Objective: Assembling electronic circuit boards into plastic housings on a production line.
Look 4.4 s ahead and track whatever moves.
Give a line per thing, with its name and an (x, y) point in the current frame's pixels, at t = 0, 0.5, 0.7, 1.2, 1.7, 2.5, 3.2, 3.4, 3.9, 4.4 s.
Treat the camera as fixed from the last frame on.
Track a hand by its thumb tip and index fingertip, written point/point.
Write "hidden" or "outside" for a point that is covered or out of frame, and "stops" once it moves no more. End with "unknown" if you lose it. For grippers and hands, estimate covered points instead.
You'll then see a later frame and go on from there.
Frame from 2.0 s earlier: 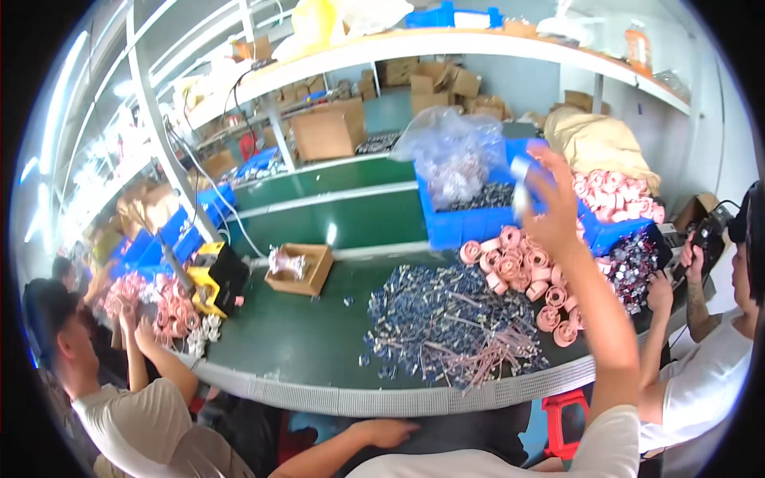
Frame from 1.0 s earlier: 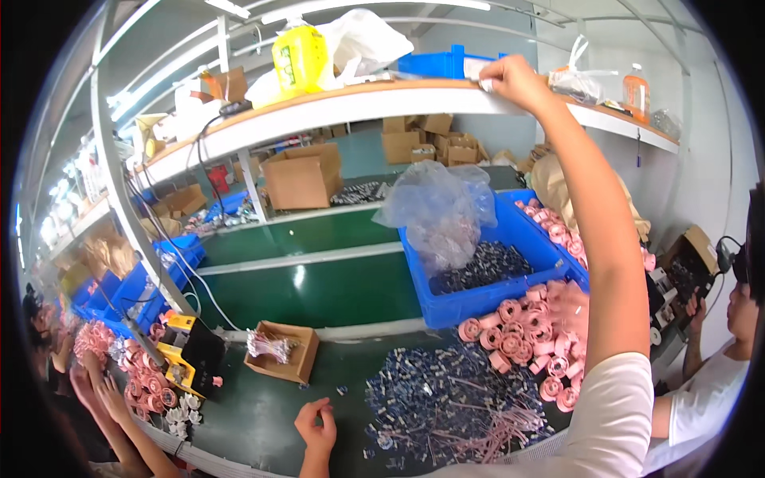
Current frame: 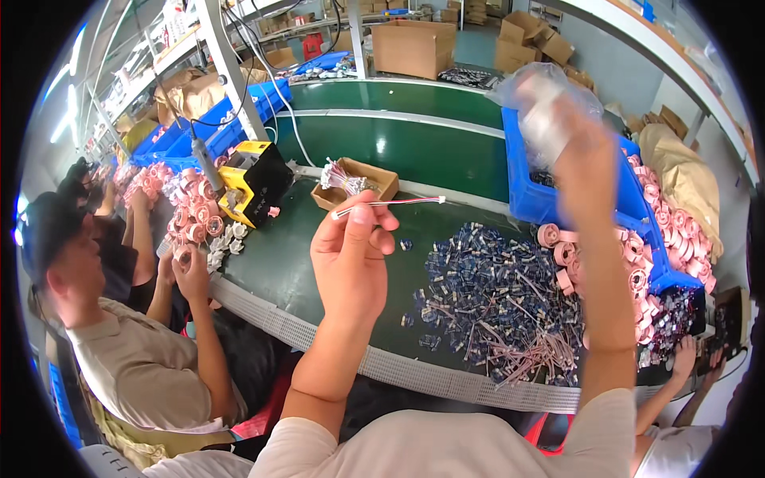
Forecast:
thin red wire with white connectors: (388, 203) (400, 233) (395, 245) (407, 240) (301, 235) (272, 374) (285, 381) (289, 376) (322, 349) (278, 327)
pink-white ribbon cable with connectors: hidden hidden hidden outside (390, 191) (272, 340) (299, 328) (308, 331) (336, 308) (312, 303)
left hand: (360, 209)/(371, 189) (389, 237)/(390, 234) (390, 246)/(390, 243) (402, 239)/(404, 236) (330, 235)/(320, 197) (280, 359)/(288, 339) (295, 356)/(308, 341) (302, 354)/(317, 340) (337, 332)/(347, 321) (305, 315)/(302, 295)
right hand: (554, 115)/(546, 90) outside outside unknown

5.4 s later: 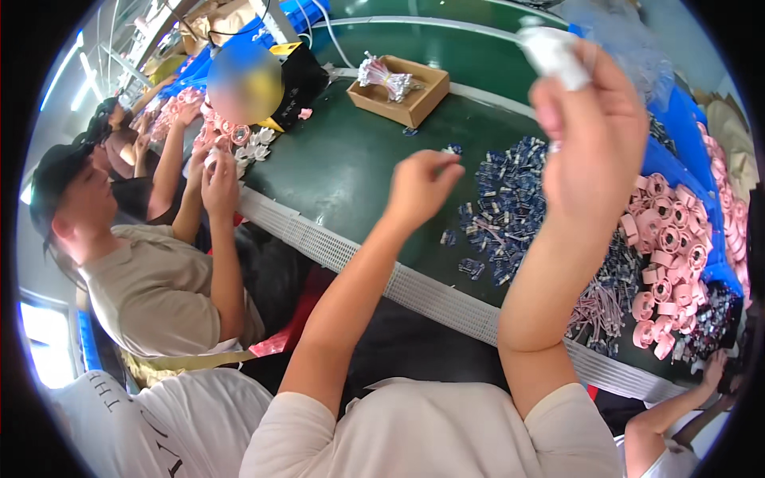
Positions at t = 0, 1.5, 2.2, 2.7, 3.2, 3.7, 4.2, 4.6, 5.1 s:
thin red wire with white connectors: hidden (307, 182) (293, 195) (286, 197) (281, 199) (269, 212) (292, 203) (335, 157) (392, 107)
pink-white ribbon cable with connectors: hidden (385, 177) (366, 174) (356, 175) (345, 177) (341, 188) (382, 158) (412, 139) (444, 119)
small blue circuit board: (453, 151) (357, 159) (333, 173) (343, 167) (336, 179) (315, 187) (333, 180) (407, 202) (419, 177)
left hand: (455, 166)/(451, 159) (360, 166)/(360, 145) (335, 186)/(332, 160) (338, 179)/(335, 156) (335, 197)/(323, 172) (318, 200)/(306, 174) (335, 193)/(324, 172) (420, 200)/(414, 191) (406, 101)/(409, 80)
right hand: (540, 66)/(529, 37) (407, 175)/(394, 160) (388, 183)/(379, 166) (379, 151)/(379, 140) (356, 186)/(358, 163) (385, 189)/(362, 179) (485, 312)/(478, 306) (445, 384)/(434, 379) (460, 140)/(457, 127)

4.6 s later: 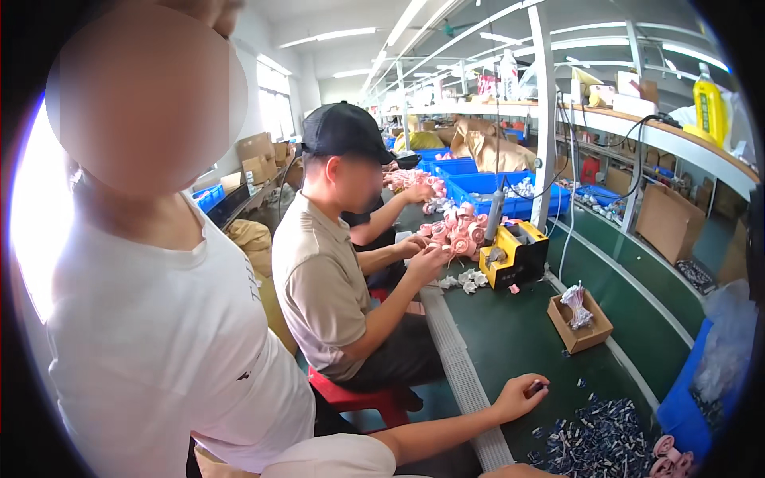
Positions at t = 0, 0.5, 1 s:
thin red wire with white connectors: (544, 330) (584, 324) hidden
pink-white ribbon cable with connectors: (583, 348) (602, 348) (577, 369)
small blue circuit board: (537, 386) (557, 375) (577, 363)
left hand: (545, 390)/(546, 382) (593, 326)/(601, 314) (578, 358)/(581, 355)
right hand: outside (601, 365)/(605, 356) (576, 379)/(583, 374)

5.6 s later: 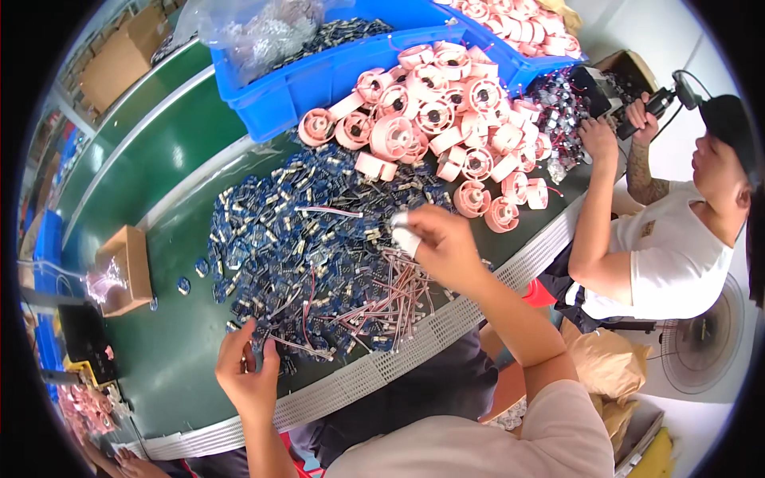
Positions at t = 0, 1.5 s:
left hand: (268, 344)/(255, 325) (323, 352)/(316, 337)
right hand: (398, 238)/(395, 221) (348, 349)/(352, 338)

